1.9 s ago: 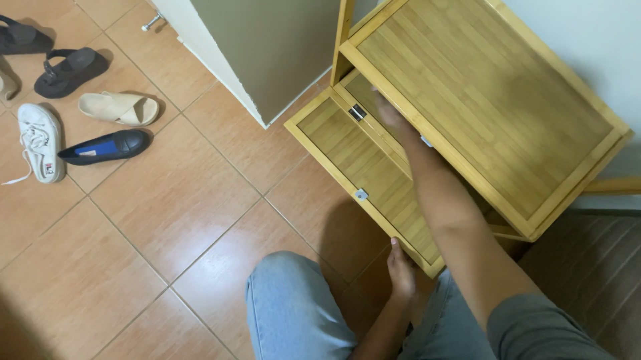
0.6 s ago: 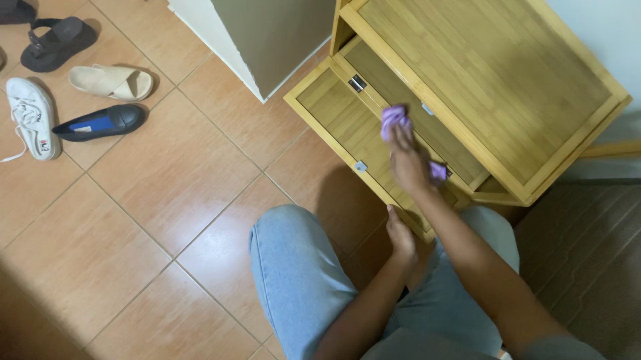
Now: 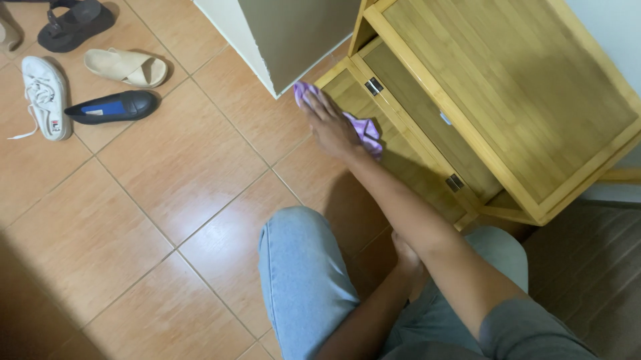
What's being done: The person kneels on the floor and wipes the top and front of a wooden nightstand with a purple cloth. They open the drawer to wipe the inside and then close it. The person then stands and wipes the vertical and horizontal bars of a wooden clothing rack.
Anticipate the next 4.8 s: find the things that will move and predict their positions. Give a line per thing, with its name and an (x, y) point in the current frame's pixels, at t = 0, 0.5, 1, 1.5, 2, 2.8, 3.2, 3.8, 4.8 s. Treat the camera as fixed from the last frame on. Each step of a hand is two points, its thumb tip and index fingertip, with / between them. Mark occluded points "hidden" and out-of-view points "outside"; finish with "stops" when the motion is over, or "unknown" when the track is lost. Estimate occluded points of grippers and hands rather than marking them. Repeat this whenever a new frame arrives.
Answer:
purple striped cloth: (339, 118) (392, 113) (428, 223) (343, 135) (438, 196) (543, 151) (509, 145) (553, 82) (523, 182)
wooden nightstand drawer flap: (386, 155) (373, 157) (377, 152) (382, 150) (385, 155) (422, 177) stops
left hand: (391, 214)/(414, 212) (386, 218)/(416, 204) (382, 219)/(407, 210) (384, 217)/(408, 216) (388, 216)/(413, 210) (478, 176)/(468, 175) (481, 139)/(478, 103) (486, 177)/(475, 115) (471, 174)/(459, 113)
right hand: (319, 122)/(305, 97) (379, 139)/(383, 104) (420, 255)/(422, 224) (346, 151)/(333, 130) (443, 218)/(432, 193) (506, 187)/(535, 157) (505, 161)/(511, 134) (590, 45)/outside (516, 192)/(548, 172)

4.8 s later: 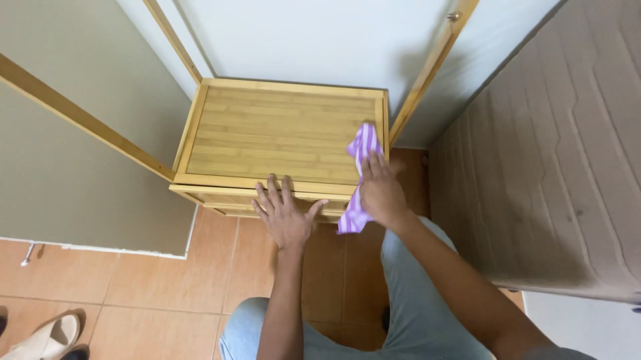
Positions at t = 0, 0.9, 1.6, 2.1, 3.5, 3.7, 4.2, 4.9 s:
purple striped cloth: (362, 172) (378, 144) (420, 62) (400, 124) outside outside (628, 115) outside
left hand: (326, 200)/(283, 176) (328, 204)/(288, 178) (326, 201)/(289, 175) (328, 203)/(290, 178) (330, 205)/(292, 180) (328, 207)/(290, 180) (324, 209)/(285, 182) outside
right hand: (365, 181)/(367, 155) (390, 126)/(401, 119) (445, 29)/(459, 18) (403, 97)/(410, 92) outside outside outside outside

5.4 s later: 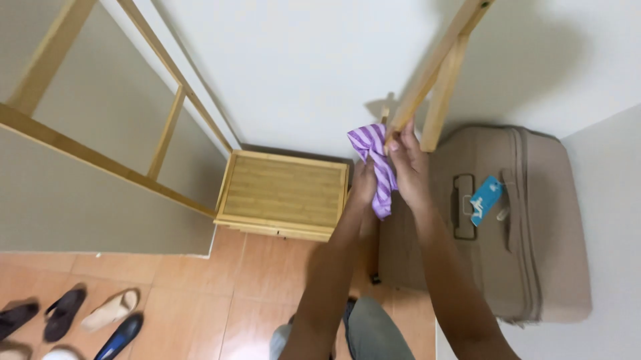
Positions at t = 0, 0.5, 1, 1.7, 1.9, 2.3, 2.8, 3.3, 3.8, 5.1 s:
purple striped cloth: (375, 162) (437, 165) (406, 102) (390, 89) (428, 21) (417, 82) (511, 56) (471, 50) outside outside
left hand: (370, 155)/(383, 154) (427, 142)/(410, 134) (410, 104)/(395, 91) (415, 110)/(404, 105) (405, 119)/(401, 127) (386, 112)/(391, 97) (402, 153)/(396, 142) (384, 49)/(376, 64) (436, 23)/outside outside
right hand: (392, 141)/(403, 114) (454, 139)/(458, 121) (410, 108)/(406, 90) (408, 67)/(385, 80) outside/(420, 8) (421, 87)/(403, 78) (542, 55)/(525, 60) (557, 8)/outside (449, 13)/outside outside

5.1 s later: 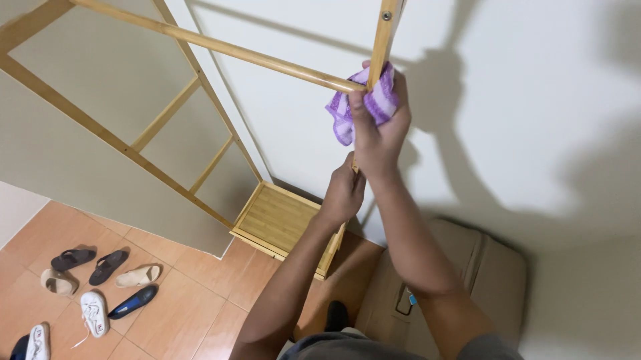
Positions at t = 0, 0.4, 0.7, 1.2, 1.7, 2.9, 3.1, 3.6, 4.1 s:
purple striped cloth: (361, 102) (408, 153) (370, 153) (389, 128) (363, 152) outside outside (333, 61) (368, 60)
left hand: (364, 174)/(367, 158) (364, 168)/(368, 157) (362, 173)/(360, 167) (370, 162)/(358, 157) (356, 170)/(349, 157) (347, 170)/(340, 161) (348, 175)/(341, 163) (348, 184)/(339, 168) (348, 179)/(343, 161)
right hand: (356, 98)/(370, 72) (424, 155)/(420, 139) (371, 143)/(364, 126) (393, 95)/(379, 91) (351, 166)/(372, 131) outside outside (328, 73)/(362, 29) (430, 53)/(383, 35)

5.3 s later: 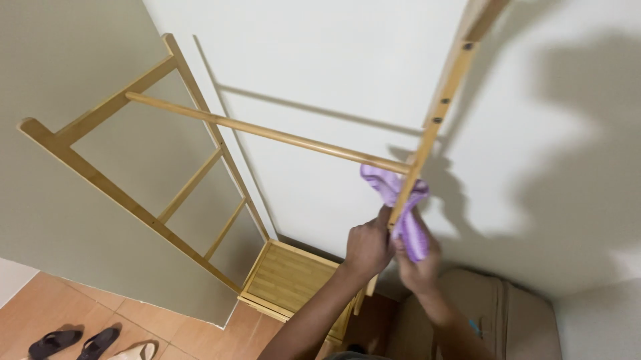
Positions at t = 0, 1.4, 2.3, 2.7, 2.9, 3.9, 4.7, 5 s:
purple striped cloth: (401, 200) (235, 137) (267, 130) (259, 141) (439, 179) (226, 192) (152, 258) (70, 174)
left hand: (397, 227)/(386, 202) (225, 132)/(208, 127) (247, 132)/(243, 119) (259, 146)/(239, 138) (427, 194)/(398, 182) (187, 165)/(213, 171) (148, 262)/(147, 256) (77, 233)/(109, 201)
right hand: (403, 235)/(415, 205) (396, 211)/(404, 191) (395, 217)/(403, 211) (403, 221)/(406, 205) (412, 211)/(418, 195) (327, 277)/(340, 251) (174, 264)/(172, 245) (73, 197)/(77, 155)

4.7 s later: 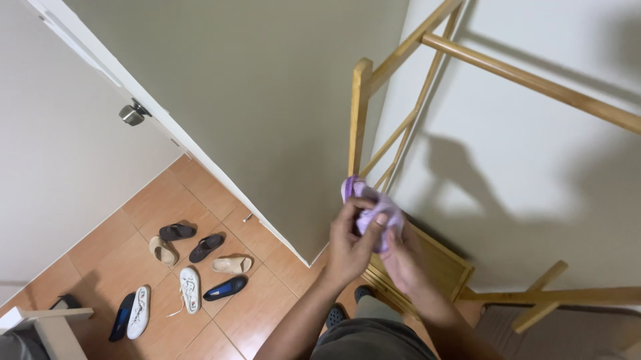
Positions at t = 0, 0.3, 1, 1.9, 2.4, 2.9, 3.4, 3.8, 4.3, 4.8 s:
purple striped cloth: (373, 210) (381, 101) (343, 129) (368, 175) (367, 192) (389, 123) (353, 178) (392, 73) (387, 97) (425, 1)
left hand: (378, 215)/(372, 206) (325, 166)/(332, 137) (308, 175)/(319, 129) (361, 148)/(364, 160) (356, 153)/(355, 169) (353, 155)/(348, 176) (350, 152)/(349, 171) (343, 152)/(346, 168) (341, 149)/(344, 165) (339, 157)/(339, 175)
right hand: (395, 223)/(383, 200) (372, 129)/(401, 80) (333, 131)/(355, 105) (369, 178)/(358, 174) (380, 185)/(364, 182) (418, 111)/(399, 108) (358, 169)/(348, 172) (378, 108)/(393, 74) (396, 97)/(398, 87) outside

